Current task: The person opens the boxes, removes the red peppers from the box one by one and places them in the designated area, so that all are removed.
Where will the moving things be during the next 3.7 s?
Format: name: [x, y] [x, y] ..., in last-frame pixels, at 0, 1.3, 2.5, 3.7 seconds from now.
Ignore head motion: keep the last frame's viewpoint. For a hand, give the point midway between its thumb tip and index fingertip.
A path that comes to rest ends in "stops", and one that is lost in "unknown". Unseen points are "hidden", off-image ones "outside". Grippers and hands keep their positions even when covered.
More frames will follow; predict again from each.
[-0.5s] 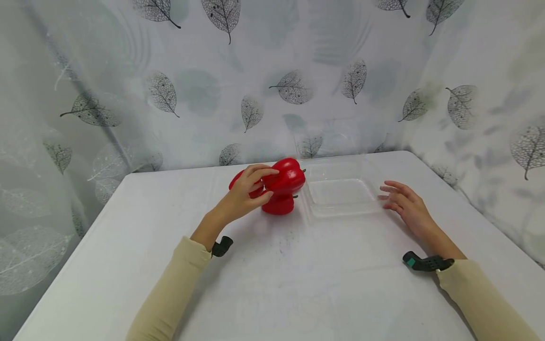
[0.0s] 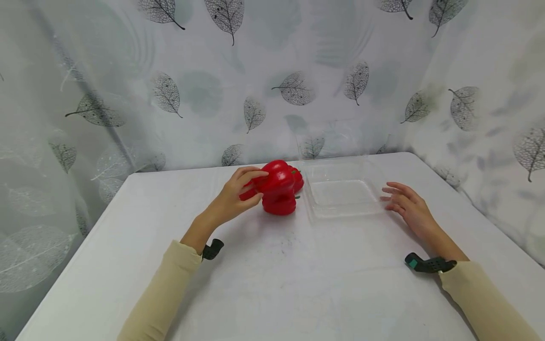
red bell pepper: [274, 178] [254, 188] [245, 197] [248, 204]
left hand: [266, 187] [247, 196] [238, 202] [240, 207]

